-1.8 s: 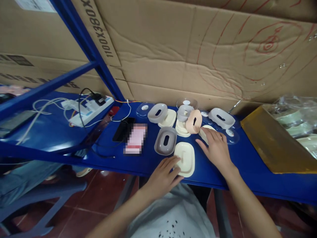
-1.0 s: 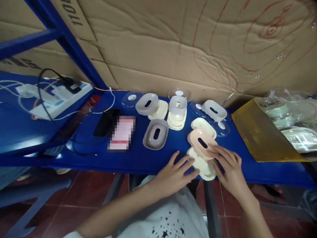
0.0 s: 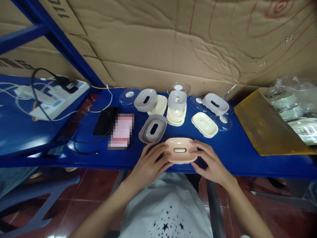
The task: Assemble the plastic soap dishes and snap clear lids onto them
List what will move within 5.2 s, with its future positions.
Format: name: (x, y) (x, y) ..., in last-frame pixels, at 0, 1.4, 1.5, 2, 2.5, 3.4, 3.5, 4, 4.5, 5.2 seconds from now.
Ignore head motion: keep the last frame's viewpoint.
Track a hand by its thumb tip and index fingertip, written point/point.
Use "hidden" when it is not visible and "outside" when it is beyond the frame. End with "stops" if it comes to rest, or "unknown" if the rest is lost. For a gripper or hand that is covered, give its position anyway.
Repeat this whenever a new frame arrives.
peach soap dish tray: (180, 150) (180, 152) (183, 152) (180, 150) (179, 149) (194, 128) stops
gray soap dish tray: (153, 129) (153, 129) (153, 129) (153, 129) (153, 129) (150, 126) (154, 126) (174, 155) stops
cream soap dish base: (205, 124) (205, 124) (205, 124) (205, 124) (205, 124) (214, 161) (201, 161) (189, 159) (173, 156) (173, 157)
clear plastic lid: (223, 122) (235, 146) (227, 147) (181, 149) (181, 147) (196, 127) stops
left hand: (171, 161)/(171, 156) (168, 163)/(173, 155) (171, 162)/(175, 152) (170, 163)/(173, 150) (175, 160)/(173, 149) (173, 139)/(171, 124) (156, 138)/(154, 127) (158, 144)/(161, 149) (169, 173)/(172, 154) (165, 168)/(171, 154)
right hand: (194, 161)/(190, 155) (234, 154)/(241, 147) (227, 157)/(233, 149) (186, 163)/(184, 149) (187, 164)/(184, 148) (216, 177)/(221, 175) (206, 178)/(209, 176) (185, 162)/(190, 145) (180, 170)/(181, 156) (215, 148)/(212, 137)

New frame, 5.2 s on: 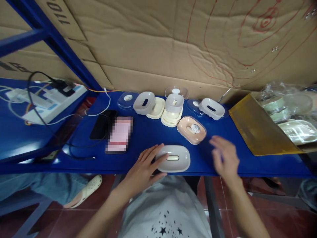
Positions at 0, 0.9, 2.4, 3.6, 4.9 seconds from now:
gray soap dish tray: (173, 159) (173, 157) (167, 153) (148, 131) (147, 130)
gray soap dish tray: (174, 103) (174, 103) (174, 103) (174, 103) (162, 150)
clear plastic lid: (222, 114) (201, 167) (169, 152) (149, 128) (148, 127)
left hand: (164, 171)/(169, 156) (164, 169)/(166, 149) (160, 165)/(160, 147) (149, 145)/(148, 129) (160, 166)/(158, 159)
right hand: (212, 149)/(209, 138) (203, 180)/(204, 163) (170, 166)/(163, 152) (187, 122)/(185, 111) (179, 121)/(175, 119)

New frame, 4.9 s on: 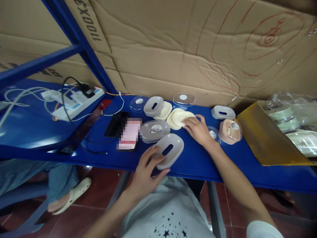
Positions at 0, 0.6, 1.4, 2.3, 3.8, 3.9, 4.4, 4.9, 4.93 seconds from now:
gray soap dish tray: (168, 151) (179, 154) (179, 156) (173, 154) (177, 131) stops
gray soap dish tray: (223, 113) (223, 113) (223, 113) (223, 113) (223, 113) (223, 113) (223, 113) (214, 109) (213, 108)
cream soap dish base: (182, 118) (179, 153) (179, 156) hidden hidden hidden hidden hidden hidden
cream soap dish base: (174, 122) (174, 122) (174, 122) (174, 122) (173, 162) (172, 164) (186, 163) (180, 158) (180, 158)
clear plastic lid: (213, 135) (213, 135) (210, 137) (174, 152) (176, 128) stops
clear plastic lid: (183, 99) (183, 99) (183, 99) (183, 99) (183, 98) (186, 100) (196, 121) (199, 119) (199, 119)
left hand: (165, 166)/(164, 159) (174, 170)/(177, 162) (167, 167)/(173, 157) (169, 165)/(167, 143) (162, 173)/(171, 168) (158, 171)/(167, 167) (172, 167)/(178, 166) (169, 168)/(174, 158) (169, 168)/(174, 157)
right hand: (185, 125)/(181, 123) (200, 160)/(198, 152) (204, 148)/(211, 139) (177, 169)/(170, 162) (190, 106)/(189, 94) (192, 105)/(191, 95) (201, 133)/(197, 134) (215, 113)/(215, 109) (215, 114)/(216, 110)

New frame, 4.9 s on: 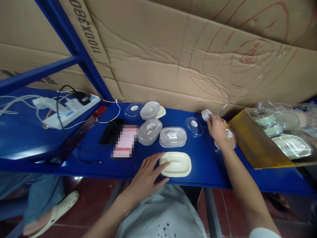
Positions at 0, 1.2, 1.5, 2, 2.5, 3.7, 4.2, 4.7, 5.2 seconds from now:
gray soap dish tray: (150, 132) (150, 132) (150, 132) (150, 132) (150, 132) (150, 132) (152, 132) (169, 133) (190, 132)
gray soap dish tray: (173, 137) (173, 137) (173, 137) (173, 137) (173, 137) (173, 137) (173, 137) (188, 123) (188, 117)
gray soap dish tray: (207, 115) (173, 165) (172, 165) (171, 165) (171, 166) (173, 163) (204, 134) (211, 122) (211, 122)
clear plastic lid: (151, 128) (151, 128) (151, 128) (151, 128) (151, 128) (151, 128) (151, 128) (170, 131) (190, 130)
clear plastic lid: (172, 135) (172, 135) (172, 135) (172, 135) (172, 135) (172, 135) (172, 135) (188, 121) (188, 115)
clear plastic lid: (194, 126) (204, 141) (206, 156) (172, 163) (172, 164) (172, 162) (205, 132) (211, 120) (211, 120)
left hand: (165, 175)/(170, 164) (164, 177)/(167, 163) (163, 176)/(165, 155) (164, 177)/(166, 156) (165, 180)/(167, 159) (164, 175)/(168, 165) (155, 144)/(156, 132) (168, 148)/(174, 142) (159, 117)/(156, 107)
right hand: (208, 120)/(209, 117) (199, 150)/(204, 142) (209, 168)/(210, 155) (181, 180)/(174, 167) (179, 182)/(174, 168) (180, 178)/(178, 168) (201, 154)/(207, 137) (188, 130)/(184, 119) (190, 137)/(187, 131)

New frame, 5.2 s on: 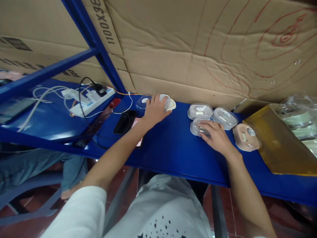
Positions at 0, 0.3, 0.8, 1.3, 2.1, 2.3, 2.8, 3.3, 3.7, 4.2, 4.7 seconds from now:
gray soap dish tray: (201, 128) (212, 126) (216, 128) stops
gray soap dish tray: (162, 102) (160, 107) (187, 130) (188, 125) (183, 130) (183, 129) (184, 155) (182, 153) (182, 126) (185, 127) (184, 160)
cream soap dish base: (172, 104) (172, 104) (172, 104) (185, 155) (182, 158) (182, 157) (182, 157) (182, 153) (182, 126) hidden hidden
clear plastic lid: (201, 125) (212, 124) (217, 126) stops
clear plastic lid: (143, 102) (143, 102) (143, 102) (143, 102) (143, 102) (143, 102) (143, 102) (143, 102) (148, 101) (184, 124) (184, 158)
left hand: (169, 110)/(167, 100) (167, 119)/(166, 115) (177, 135)/(183, 134) (175, 164)/(177, 161) (175, 169)/(177, 154) (178, 146)/(179, 131) (169, 163)/(174, 161) (168, 164)/(172, 158) (156, 107)/(151, 98) (178, 134)/(184, 131) (180, 175)/(184, 153)
right hand: (201, 133)/(197, 126) (205, 128)/(204, 118) (188, 140)/(181, 135) (191, 136)/(188, 129) (201, 150)/(192, 140) (195, 137)/(188, 125) (194, 171)/(191, 163) (192, 169)/(186, 160) (186, 146)/(185, 132) (190, 145)/(194, 128) (194, 173)/(192, 159)

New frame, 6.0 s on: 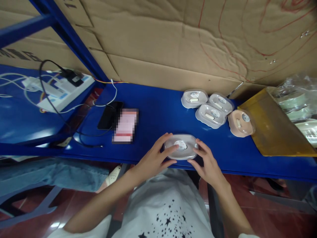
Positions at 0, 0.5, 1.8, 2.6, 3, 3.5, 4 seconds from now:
gray soap dish tray: (211, 116) (211, 116) (194, 133) (191, 117) (184, 121) stops
gray soap dish tray: (180, 147) (182, 148) (161, 98) (165, 98) (169, 104) (171, 104) (168, 100)
cream soap dish base: hidden hidden (193, 133) (191, 144) stops
clear plastic lid: (212, 114) (212, 114) (202, 115) (210, 116) (217, 117) stops
clear plastic lid: (180, 145) (182, 145) (160, 94) (165, 95) (169, 99) (161, 96) (153, 95)
left hand: (176, 162)/(180, 148) (177, 161)/(180, 146) (182, 141)/(188, 135) (166, 98)/(167, 93) (170, 99)/(166, 92) (172, 104)/(168, 98) (171, 107)/(169, 105)
right hand: (190, 161)/(193, 147) (192, 161)/(192, 148) (206, 122)/(205, 115) (188, 125)/(187, 119) (195, 98)/(193, 91) (193, 102)/(192, 92) (192, 106)/(189, 102)

